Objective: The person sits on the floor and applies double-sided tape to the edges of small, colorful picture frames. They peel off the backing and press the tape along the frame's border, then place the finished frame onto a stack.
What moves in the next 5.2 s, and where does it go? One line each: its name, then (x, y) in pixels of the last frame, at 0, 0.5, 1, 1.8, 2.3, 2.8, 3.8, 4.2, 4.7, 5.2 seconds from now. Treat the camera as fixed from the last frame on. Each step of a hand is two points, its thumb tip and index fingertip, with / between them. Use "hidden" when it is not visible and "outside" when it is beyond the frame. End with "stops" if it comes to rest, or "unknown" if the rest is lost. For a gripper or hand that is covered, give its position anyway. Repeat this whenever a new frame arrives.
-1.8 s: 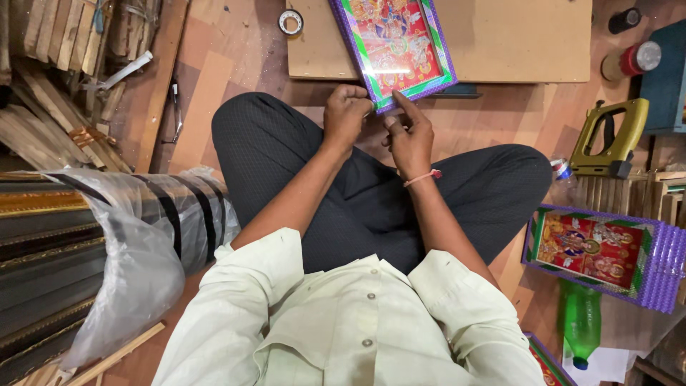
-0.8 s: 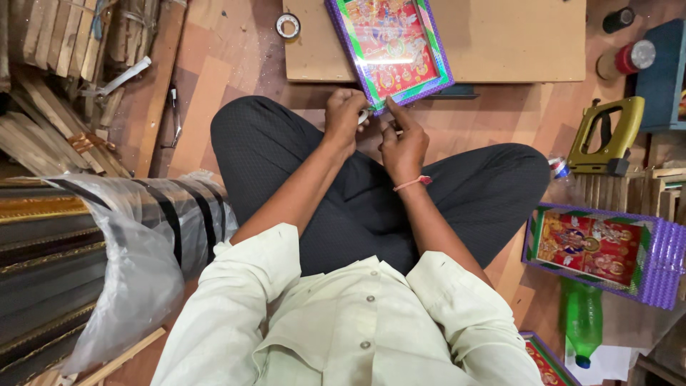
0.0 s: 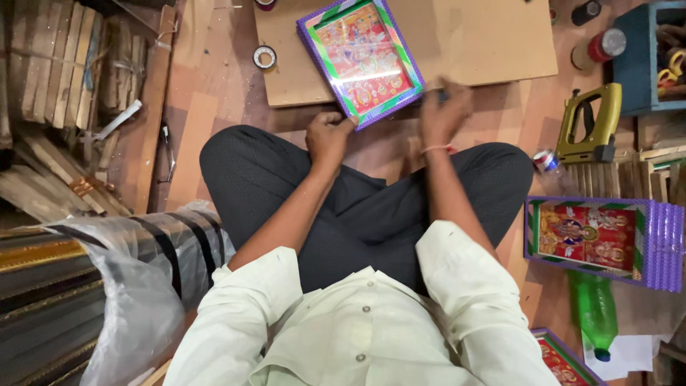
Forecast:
purple picture frame with green trim: (362, 60) (380, 80) (615, 212) (573, 234) stops
purple picture frame with green trim: hidden (362, 68) (362, 68) (362, 68) (362, 68) (362, 68) (364, 74) (364, 73) (367, 78) (369, 80)
small roll of green tape: (345, 122) (337, 135) (328, 149) (347, 132) (357, 136) (366, 136) (353, 127) (353, 127) hidden hidden
left hand: (354, 119)/(341, 118) (365, 137)/(359, 139) (329, 128)/(336, 121) (361, 142)/(340, 98) (373, 149)/(351, 96) (368, 139)/(358, 143) (361, 123)/(347, 124) stops
right hand: (426, 75)/(440, 68) (395, 96)/(394, 85) (628, 233)/(662, 223) (490, 149)/(499, 140) (379, 129)/(375, 123) (379, 129)/(378, 130) (425, 94)/(425, 93) (422, 92)/(424, 93) (420, 87)/(425, 84) (423, 88)/(426, 84)

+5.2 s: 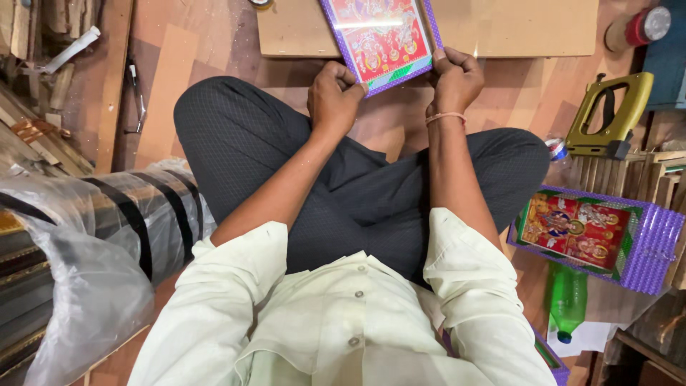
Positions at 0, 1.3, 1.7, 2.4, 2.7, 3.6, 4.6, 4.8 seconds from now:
purple picture frame with green trim: (381, 32) (376, 13) (374, 18) (379, 24) (378, 24) (385, 22) (377, 20) (376, 19)
small roll of green tape: hidden hidden hidden (356, 97) (348, 93) (320, 72) (330, 84) (330, 83)
thin metal cutting blade: (475, 45) (474, 23) (392, 93) (375, 101) (375, 102) (484, 68) stops
left hand: (363, 86)/(350, 84) (357, 72)/(344, 58) (355, 79)/(345, 74) (356, 79)/(356, 74) (351, 70)/(358, 76) (337, 53)/(326, 47) (331, 57)/(329, 60) (330, 55)/(329, 59)
right hand: (440, 50)/(444, 46) (459, 42)/(476, 38) (390, 102)/(397, 77) (374, 101)/(377, 72) (377, 102)/(381, 74) (426, 66)/(433, 43) unknown

